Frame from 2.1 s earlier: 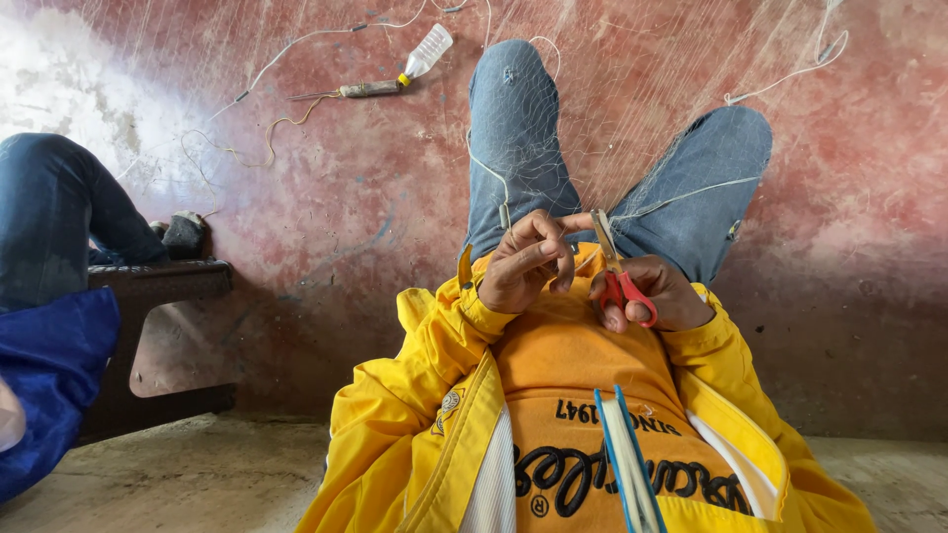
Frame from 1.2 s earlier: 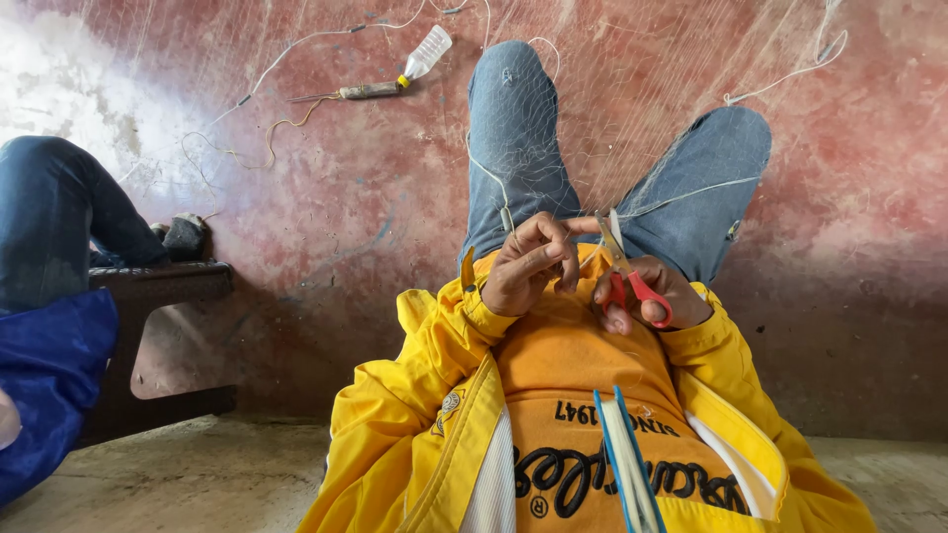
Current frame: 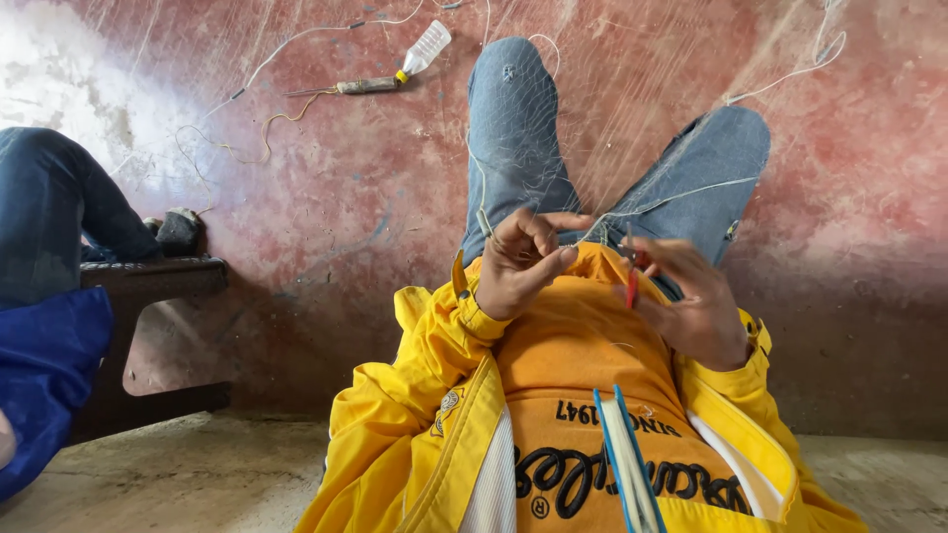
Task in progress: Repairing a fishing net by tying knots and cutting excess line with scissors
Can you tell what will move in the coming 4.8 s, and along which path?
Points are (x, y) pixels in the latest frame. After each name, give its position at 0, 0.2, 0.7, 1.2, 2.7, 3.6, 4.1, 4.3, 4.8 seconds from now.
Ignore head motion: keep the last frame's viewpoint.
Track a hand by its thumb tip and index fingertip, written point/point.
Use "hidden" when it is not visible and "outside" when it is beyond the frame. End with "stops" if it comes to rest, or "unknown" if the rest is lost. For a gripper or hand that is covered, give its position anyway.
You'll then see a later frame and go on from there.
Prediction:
red-handled scissors: (631, 272) (632, 259) (623, 252) (626, 254) (706, 254) (684, 255) (693, 247) (736, 249) (739, 250)
clear fishing net with white cord: (552, 152) (554, 157) (554, 159) (556, 161) (534, 138) stops
left hand: (578, 252)/(548, 256) (587, 266)/(558, 270) (595, 269)/(566, 277) (594, 271)/(569, 279) (523, 206)/(508, 209) (522, 201)/(507, 202) stops
right hand: (610, 290)/(626, 237) (630, 255)/(649, 223) (618, 256)/(637, 224) (622, 257)/(636, 227) (692, 277)/(719, 260) (680, 278)/(688, 275) (688, 261)/(696, 238) (735, 269)/(739, 244) (730, 242)/(738, 221)

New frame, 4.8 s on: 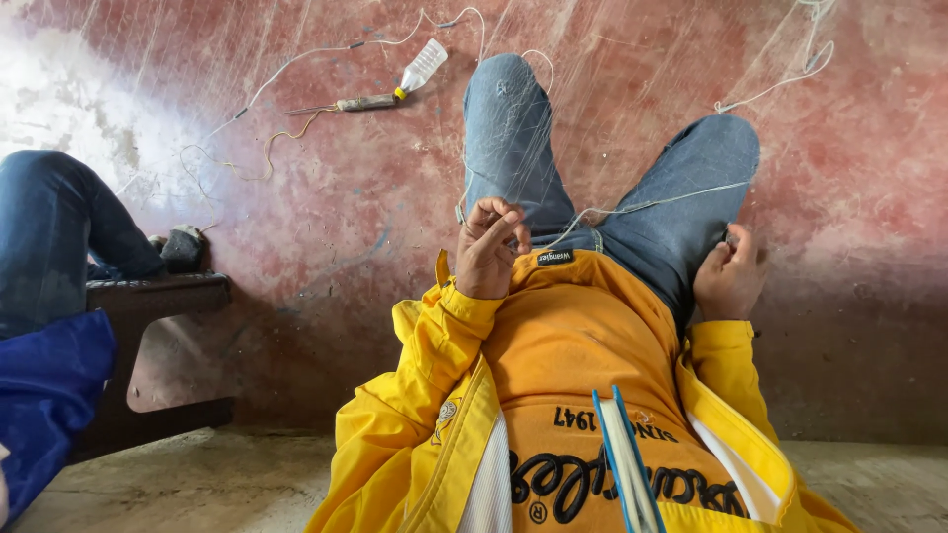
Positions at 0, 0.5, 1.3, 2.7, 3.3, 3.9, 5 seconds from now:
blue netting needle: (628, 462) (628, 462) (603, 238) (664, 236) (657, 229) (636, 215) (597, 213)
clear fishing net with white cord: (526, 148) (526, 150) (539, 130) (603, 165) (562, 140) (540, 148) (551, 153)
left hand: (512, 212)/(504, 209) (504, 212)/(509, 213) (489, 207)/(491, 210) (577, 241)/(583, 236) (538, 218)/(538, 222) (541, 227)/(547, 209) (572, 234)/(576, 226)
right hand: (724, 247)/(731, 226) (718, 267)/(718, 225) (601, 266)/(581, 249) (640, 251)/(630, 243) (619, 244)/(618, 244) (634, 242)/(626, 227) (596, 233)/(595, 197)

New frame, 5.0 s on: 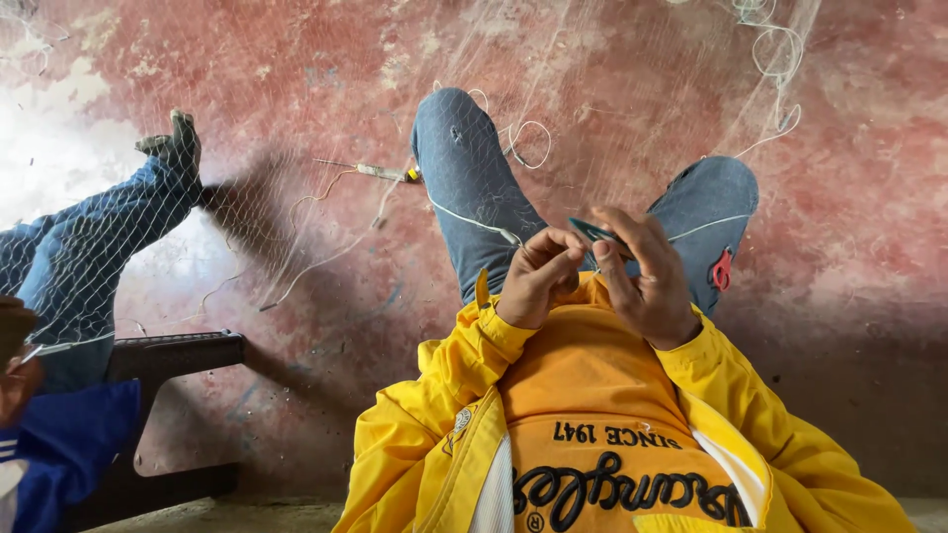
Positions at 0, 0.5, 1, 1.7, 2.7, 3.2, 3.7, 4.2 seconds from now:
blue netting needle: (600, 234) (659, 189) (702, 200) (592, 256) (632, 265) (640, 287) (675, 275) (632, 251)
clear fishing net with white cord: (555, 181) (557, 177) (552, 176) (534, 179) stops
left hand: (579, 251)/(582, 243) (579, 239)/(588, 222) (565, 233)/(570, 240) (539, 228)/(557, 232) (559, 240)/(568, 236) (574, 251)/(574, 248) (572, 248)/(571, 245) (559, 242)/(557, 238)
right hand: (601, 242)/(597, 209) (660, 187)/(649, 182) (714, 196)/(703, 191) (566, 241)/(551, 229) (590, 270)/(592, 265) (581, 304)/(586, 286) (620, 287)/(644, 263) (585, 244)/(596, 230)

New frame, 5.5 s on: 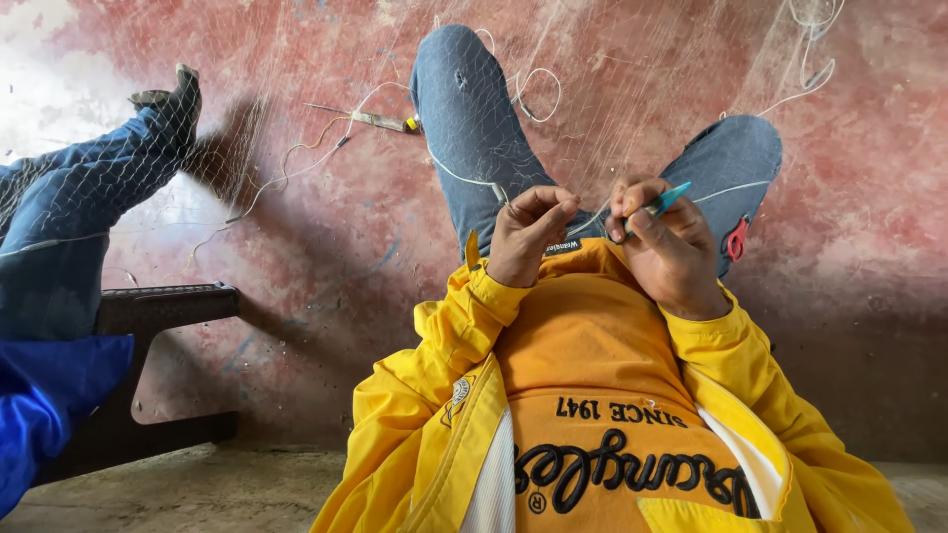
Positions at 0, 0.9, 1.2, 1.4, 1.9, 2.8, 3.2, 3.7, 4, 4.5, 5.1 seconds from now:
blue netting needle: (659, 204) (633, 209) (634, 204) (645, 200) (628, 219) (645, 195) (636, 196) (627, 208) (625, 214) (621, 220) (591, 316)
left hand: (572, 205)/(573, 198) (584, 221)/(585, 215) (576, 215)/(578, 215) (572, 212)/(576, 212) (578, 213)/(581, 212) (565, 198)/(556, 189) (575, 208)/(547, 208) (581, 211)/(550, 213) (582, 210)/(551, 216) (568, 207)/(540, 215) (563, 201)/(537, 209)
right hand: (635, 213)/(627, 210) (591, 215)/(592, 211) (605, 217)/(600, 213) (615, 209)/(609, 208) (586, 226)/(587, 198) (614, 201)/(609, 204) (605, 201)/(604, 200) (594, 205)/(590, 206) (592, 208)/(591, 204) (585, 222)/(596, 191) (557, 316)/(547, 317)

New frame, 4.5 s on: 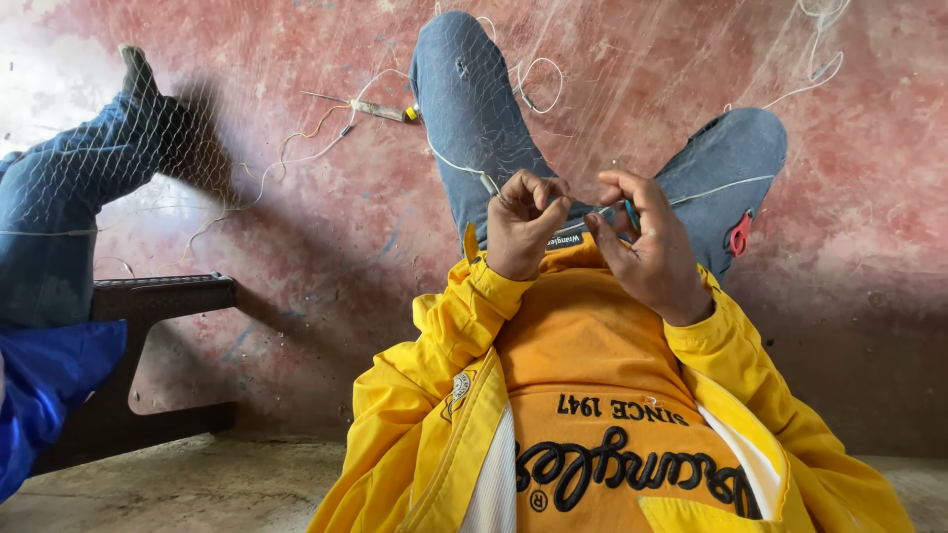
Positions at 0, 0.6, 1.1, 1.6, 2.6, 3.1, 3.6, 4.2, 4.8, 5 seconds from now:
blue netting needle: (627, 215) (595, 314) (597, 321) (570, 322) (617, 223) (582, 222) (617, 233) (644, 299) (656, 339) (673, 344)
left hand: (572, 201)/(544, 209) (567, 194)/(541, 203) (567, 192)/(543, 200) (572, 226)/(540, 200) (513, 190)/(544, 200) (506, 186)/(559, 206) (566, 218)/(538, 205) (556, 211)/(535, 202) (563, 210)/(534, 209) (565, 209)/(536, 210)
right hand: (589, 217)/(601, 185) (560, 314)/(551, 314) (556, 323)/(537, 321) (546, 336)/(521, 318) (605, 227)/(584, 197) (584, 223)/(578, 207) (585, 254)/(597, 220) (612, 308)/(596, 301) (610, 338)/(594, 331) (614, 339)/(599, 329)

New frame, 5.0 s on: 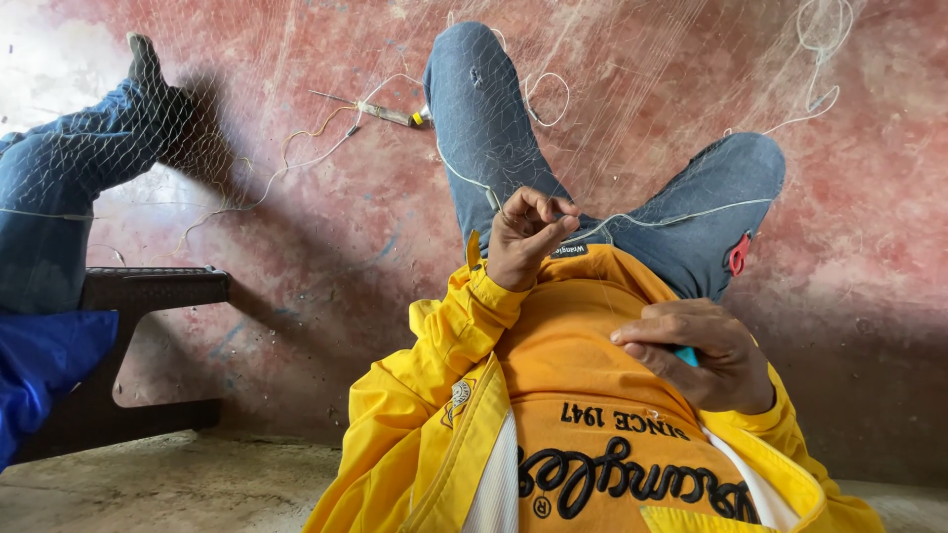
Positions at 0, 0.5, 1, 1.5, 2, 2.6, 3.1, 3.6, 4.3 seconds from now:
blue netting needle: (683, 355) (647, 341) (620, 217) (621, 215) (611, 226) (603, 223) (762, 254) (653, 288) (633, 345)
left hand: (575, 220)/(546, 220) (592, 239)/(554, 221) (542, 192)/(549, 226) (545, 194)/(552, 228) (554, 197)/(563, 232) (559, 198)/(566, 231) (548, 196)/(545, 213) (546, 197)/(540, 210) (559, 198)/(536, 216)
right hand: (624, 348)/(610, 337) (634, 367)/(588, 321) (615, 218)/(604, 200) (604, 216)/(608, 201) (607, 248)/(599, 234) (595, 228)/(600, 209) (800, 255)/(781, 242) (620, 288)/(608, 274) (602, 349)/(584, 343)

